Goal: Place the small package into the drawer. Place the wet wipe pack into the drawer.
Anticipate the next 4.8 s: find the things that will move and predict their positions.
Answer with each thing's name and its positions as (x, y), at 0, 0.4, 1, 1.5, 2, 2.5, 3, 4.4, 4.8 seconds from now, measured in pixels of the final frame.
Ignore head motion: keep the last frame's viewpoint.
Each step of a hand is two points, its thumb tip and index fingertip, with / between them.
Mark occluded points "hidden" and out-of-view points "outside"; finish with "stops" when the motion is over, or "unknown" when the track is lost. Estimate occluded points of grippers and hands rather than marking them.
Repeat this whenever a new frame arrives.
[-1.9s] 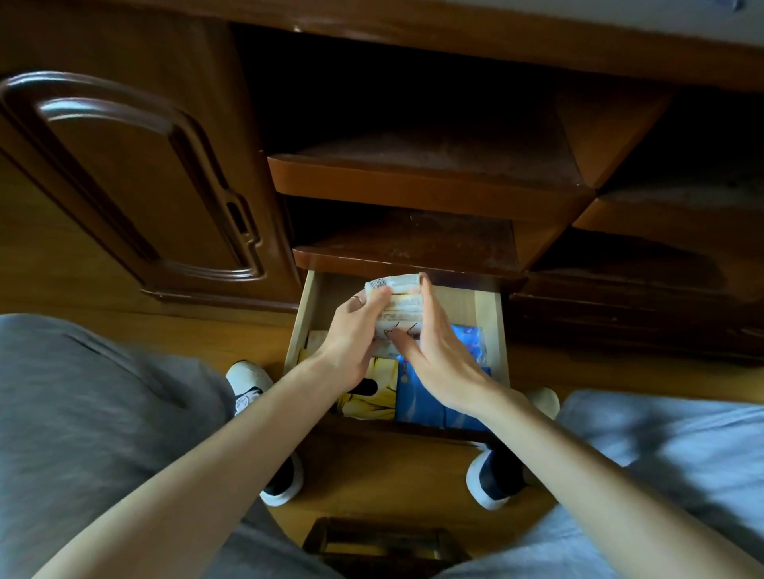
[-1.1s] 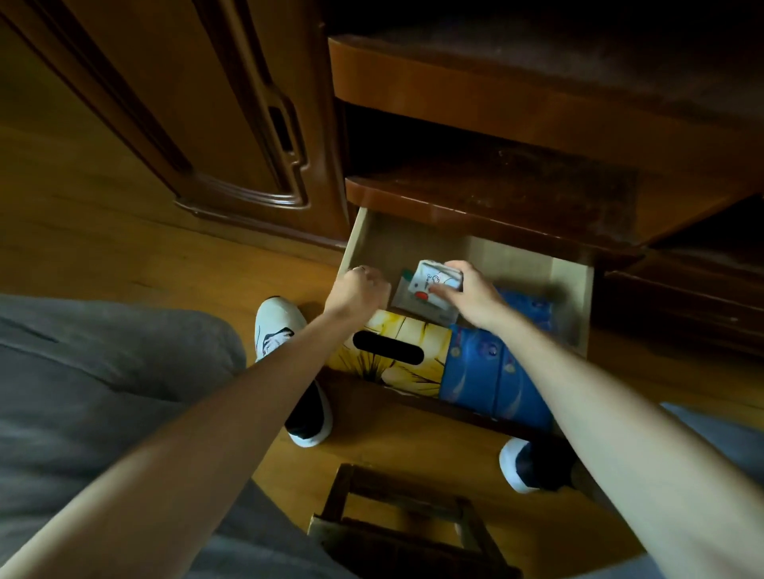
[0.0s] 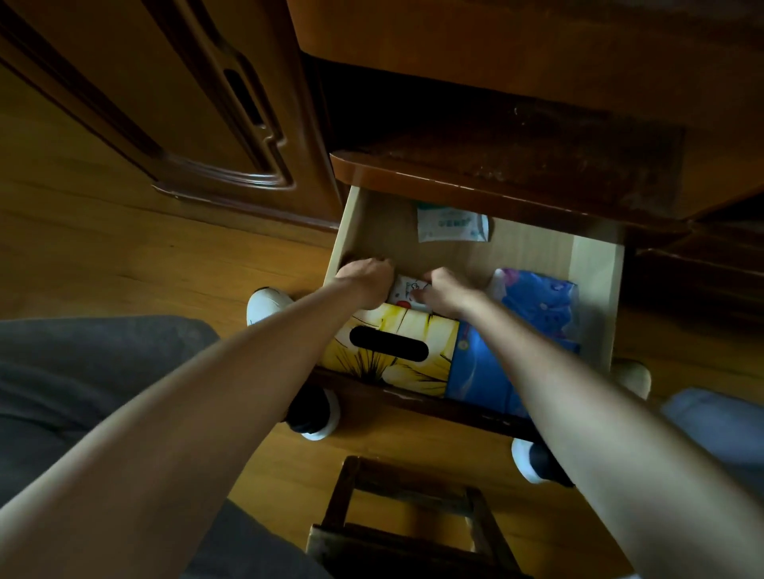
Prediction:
large blue wet wipe pack: hidden hidden hidden hidden hidden hidden hidden (285, 187) (345, 206)
left hand: (379, 284)/(385, 270) (382, 288)/(383, 275) (384, 197)/(424, 201) unknown
right hand: (410, 293)/(418, 289) (404, 290)/(411, 295) (511, 260)/(503, 250) unknown

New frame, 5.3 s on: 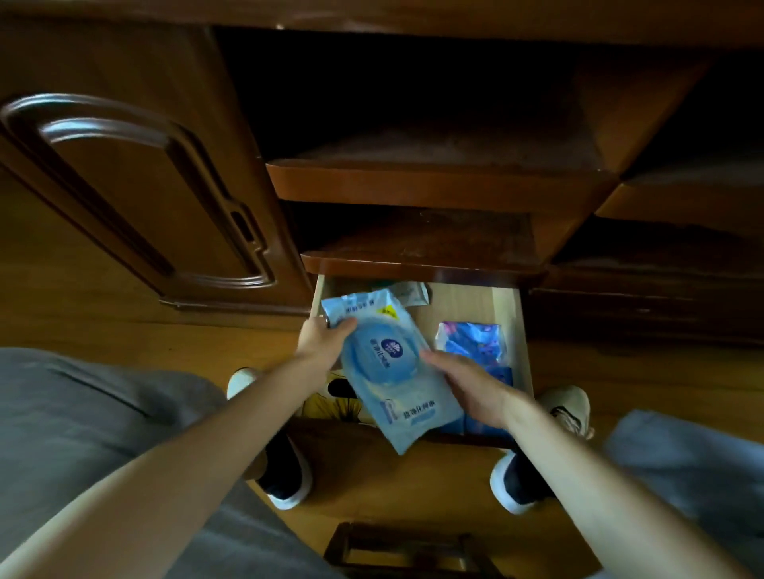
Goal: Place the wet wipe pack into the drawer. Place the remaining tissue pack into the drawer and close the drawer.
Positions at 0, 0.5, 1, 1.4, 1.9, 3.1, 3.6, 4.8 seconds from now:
large blue wet wipe pack: (390, 364) (352, 332) (341, 318) (385, 285) (363, 292) (363, 292) (363, 292) hidden
small white and teal wipe packet: (407, 294) (407, 294) (398, 299) (463, 308) (403, 312) (397, 322) (351, 316) hidden
left hand: (353, 319)/(348, 323) (348, 334)/(339, 337) (329, 329)/(329, 331) (380, 300)/(378, 308) (311, 326)/(304, 314) (313, 323)/(313, 331) (315, 322)/(314, 334) outside
right hand: (420, 349)/(404, 361) (417, 302)/(413, 311) (396, 315)/(409, 297) (461, 319)/(469, 320) (401, 334)/(410, 296) (406, 331)/(382, 321) (363, 329)/(351, 294) outside

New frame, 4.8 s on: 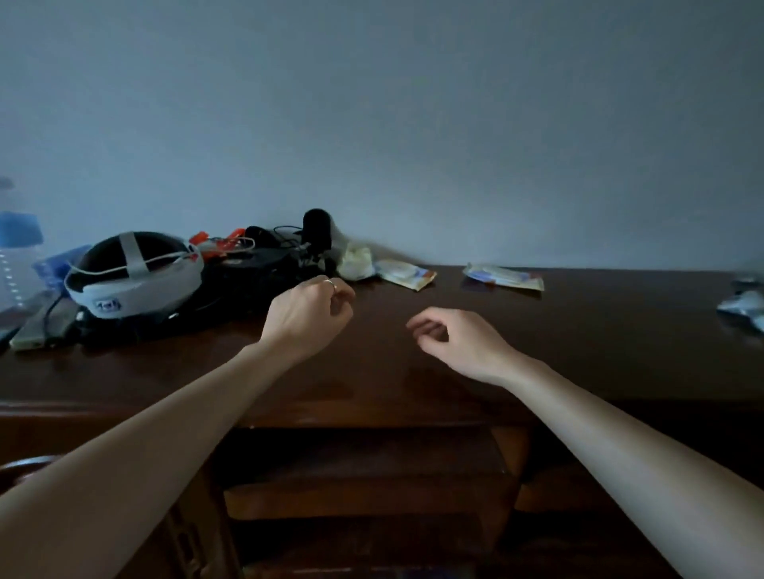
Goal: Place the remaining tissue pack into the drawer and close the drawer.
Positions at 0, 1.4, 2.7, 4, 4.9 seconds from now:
beige and purple wipe pack: (405, 275) (421, 281) (465, 303) outside outside
beige and purple wipe pack: (504, 278) (504, 278) (426, 312) outside outside
pale yellow soft tissue pack: (356, 261) (366, 257) (384, 281) (355, 375) (355, 375)
left hand: (346, 302)/(353, 295) (382, 270)/(369, 269) (400, 305)/(391, 312) outside outside
right hand: (417, 338)/(406, 329) (417, 294)/(443, 289) (466, 325)/(474, 338) outside outside

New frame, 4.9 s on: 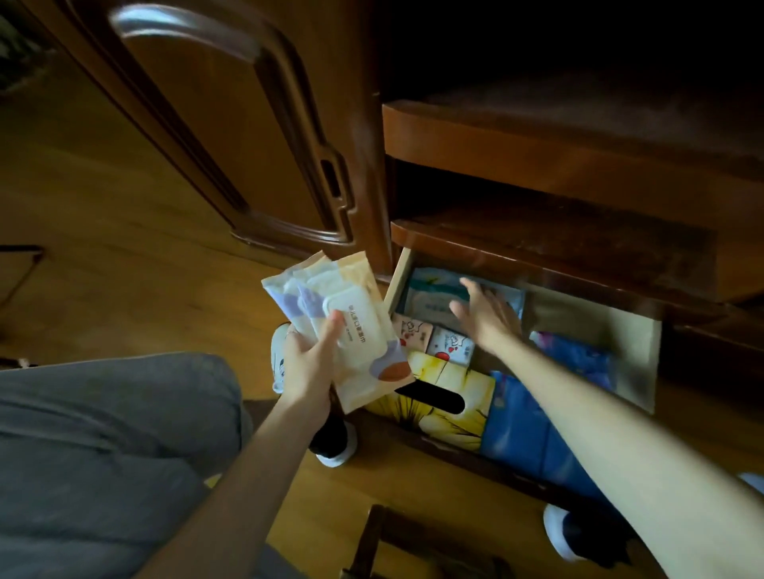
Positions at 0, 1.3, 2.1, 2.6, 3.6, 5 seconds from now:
small white and teal wipe packet: (437, 295) (448, 324) (460, 337) (480, 356) (454, 296) (457, 297)
beige and purple wipe pack: (353, 328) (442, 370) (457, 353) (472, 371) (455, 303) (471, 307)
beige and purple wipe pack: (320, 320) (415, 360) (442, 358) (460, 376) (450, 308) (471, 311)
left hand: (339, 309)/(329, 315) (451, 333)/(454, 319) (424, 328)/(391, 294) (439, 343)/(419, 341) (378, 324)/(380, 312) outside
right hand: (455, 300)/(463, 279) (458, 344)/(458, 290) (480, 364)/(490, 330) (480, 387)/(484, 370) (459, 306)/(503, 286) outside

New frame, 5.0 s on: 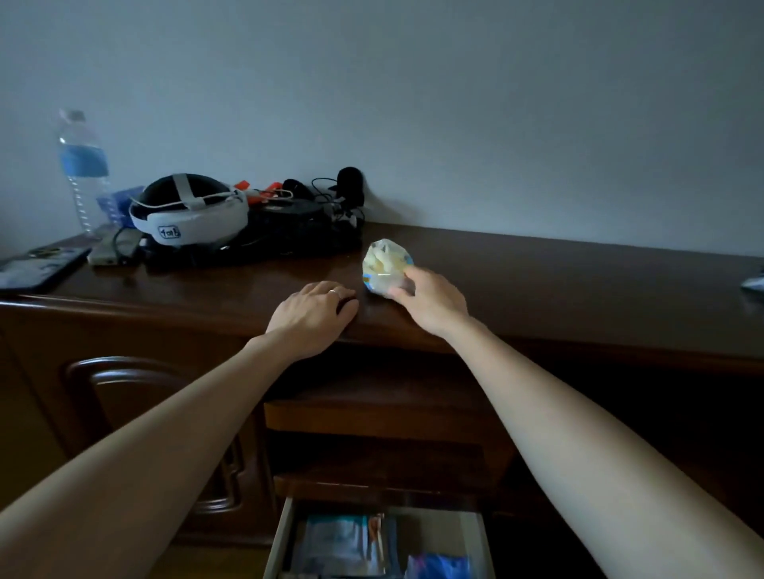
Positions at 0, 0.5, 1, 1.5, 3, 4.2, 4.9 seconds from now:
pale yellow soft tissue pack: (387, 267) (425, 531) (432, 570) (425, 577) outside (432, 526) hidden
wooden drawer: (382, 546) (382, 546) (382, 546) (382, 546) (382, 546) (381, 568) (378, 499)
left hand: (353, 299)/(350, 287) (389, 528)/(401, 513) outside/(343, 568) outside outside outside (323, 499)/(347, 456)
right hand: (390, 288)/(401, 285) (440, 488)/(431, 495) (458, 560)/(450, 540) outside/(425, 535) outside/(421, 549) outside (426, 520)/(419, 459)

